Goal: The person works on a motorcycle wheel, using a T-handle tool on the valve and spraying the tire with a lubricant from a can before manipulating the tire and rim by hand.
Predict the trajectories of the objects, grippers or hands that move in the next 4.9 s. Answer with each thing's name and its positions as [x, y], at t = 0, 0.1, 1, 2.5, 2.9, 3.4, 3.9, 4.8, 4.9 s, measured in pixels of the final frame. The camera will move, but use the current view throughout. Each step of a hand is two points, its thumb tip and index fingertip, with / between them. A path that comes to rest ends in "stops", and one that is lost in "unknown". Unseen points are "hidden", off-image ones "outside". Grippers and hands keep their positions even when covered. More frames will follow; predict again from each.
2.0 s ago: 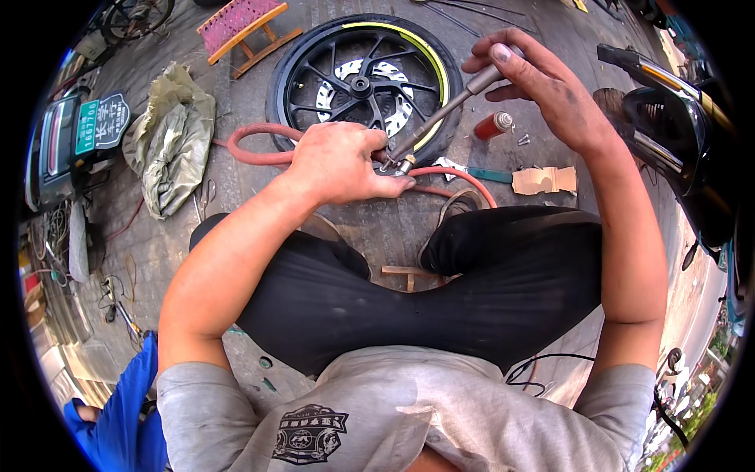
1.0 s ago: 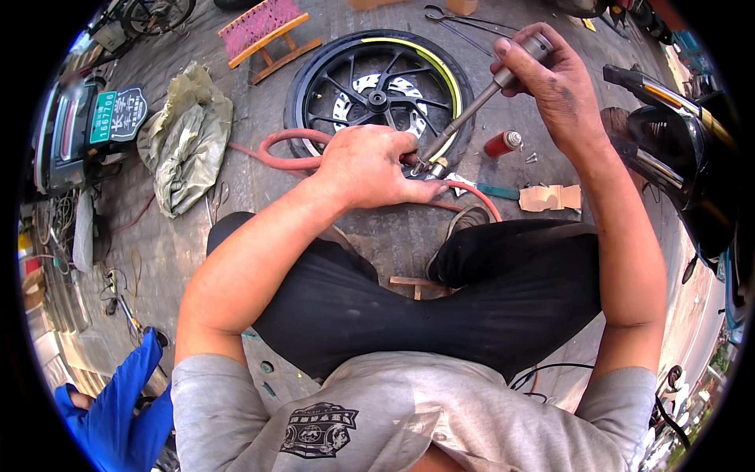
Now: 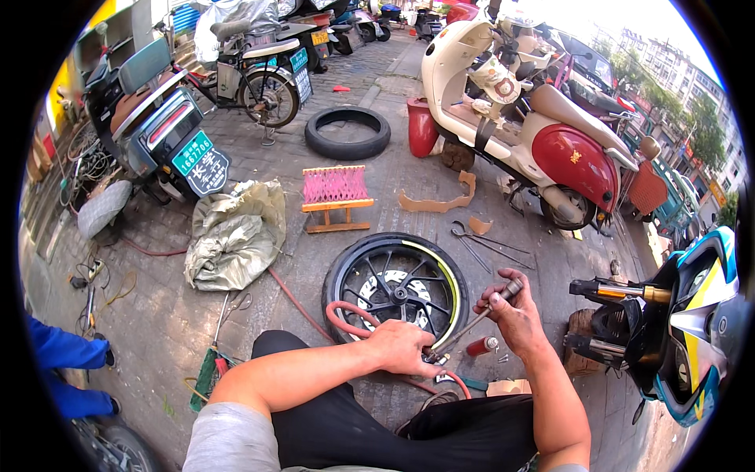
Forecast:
metal socket-handled screwdriver: [475, 320] [472, 317] [463, 363] [461, 375] [459, 366] stops
red air hose with metal chuck: [334, 308] [330, 306] [336, 288] [339, 285] [330, 288] [331, 290] [334, 285] stops
left hand: [438, 373]/[419, 351] [438, 371]/[419, 350] [419, 383]/[411, 359] [415, 381]/[415, 356] [414, 378]/[412, 354] [418, 377]/[414, 353] [419, 380]/[416, 353] [412, 377]/[413, 351] [410, 377]/[411, 350]
right hand: [491, 295]/[498, 280] [494, 300]/[502, 280] [494, 365]/[496, 356] [485, 375]/[487, 379] [488, 377]/[486, 363] [487, 370]/[490, 359] [498, 366]/[485, 355] [488, 371]/[488, 359] [482, 373]/[487, 366]

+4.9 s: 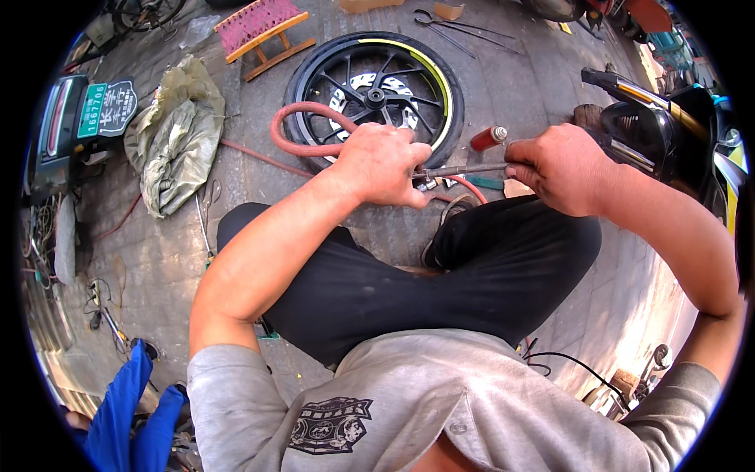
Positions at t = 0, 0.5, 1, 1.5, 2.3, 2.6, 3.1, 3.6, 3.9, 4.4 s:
metal socket-handled screwdriver: [486, 168] [488, 162] [515, 110] [518, 135] [483, 186] stops
red air hose with metal chuck: [284, 112] [288, 121] [289, 138] [309, 182] [331, 212] [338, 208] [359, 194] [336, 204] [299, 186] [301, 209]
left hand: [422, 194]/[413, 159] [429, 195]/[414, 159] [430, 170]/[404, 146] [309, 76]/[305, 74] [227, 141]/[229, 164] [253, 129]/[252, 145] [290, 127]/[281, 145] [276, 136]/[269, 161] [254, 88]/[253, 112] [302, 120]/[300, 131]
right hand: [516, 175]/[520, 165] [533, 164]/[515, 145] [532, 105]/[534, 94] [524, 140]/[528, 138] [496, 166]/[497, 165] [495, 146]/[499, 139] [506, 175]/[507, 172] [465, 160]/[464, 151] [461, 154]/[461, 149] [474, 124]/[474, 116]

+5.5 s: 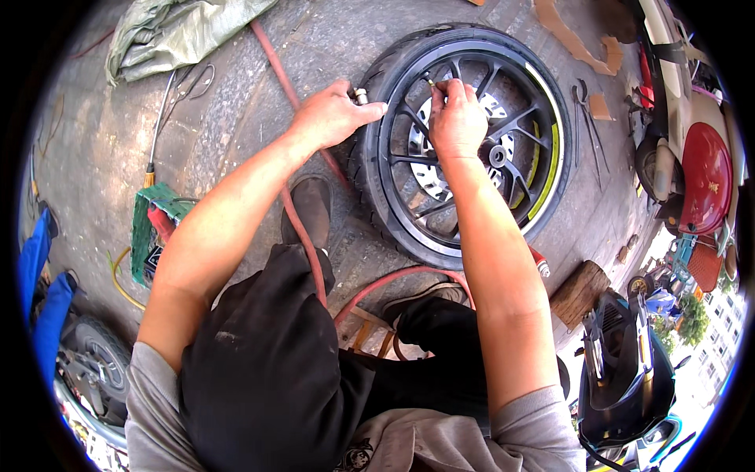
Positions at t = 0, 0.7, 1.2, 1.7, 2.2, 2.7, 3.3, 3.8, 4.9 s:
red air hose with metal chuck: [294, 218] [294, 220] [295, 209] [293, 198] [293, 198] [305, 199] [321, 83] stops
left hand: [383, 110]/[346, 95] [384, 110]/[343, 93] [347, 76]/[326, 70] [347, 85]/[323, 76] [345, 88]/[320, 77] [335, 71]/[307, 55] [417, 93]/[418, 78] [429, 85]/[431, 82] [443, 90]/[446, 83]
right hand: [435, 90]/[442, 89] [432, 92]/[440, 91] [431, 91]/[439, 90] [431, 95]/[439, 94] [431, 98]/[447, 97] [454, 98]/[440, 96] [443, 106]/[437, 99] [443, 101]/[447, 97] [442, 98]/[446, 90]

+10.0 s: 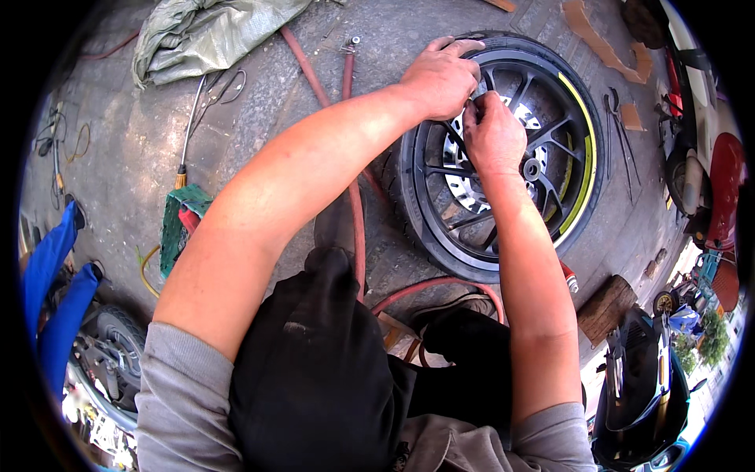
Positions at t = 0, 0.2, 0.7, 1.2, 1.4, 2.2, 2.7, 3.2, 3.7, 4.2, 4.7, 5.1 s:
red air hose with metal chuck: [356, 206] [356, 206] [356, 206] [356, 206] [351, 195] [458, 235] [471, 240] [475, 239] [473, 239] [478, 243] [484, 239] [482, 238]
left hand: [463, 94]/[468, 90] [462, 96]/[467, 92] [461, 90]/[466, 92] [360, 80]/[335, 69] [351, 86]/[332, 79] [479, 154]/[471, 139] [451, 98]/[461, 95] [457, 96]/[460, 93] [455, 95]/[461, 92] stops
right hand: [470, 109]/[481, 106] [469, 103]/[481, 108] [474, 99]/[480, 110] [456, 102]/[470, 107] [402, 147]/[417, 152] [567, 115]/[545, 127] [462, 111]/[478, 115] [454, 113]/[468, 113] [457, 112]/[467, 111] stops

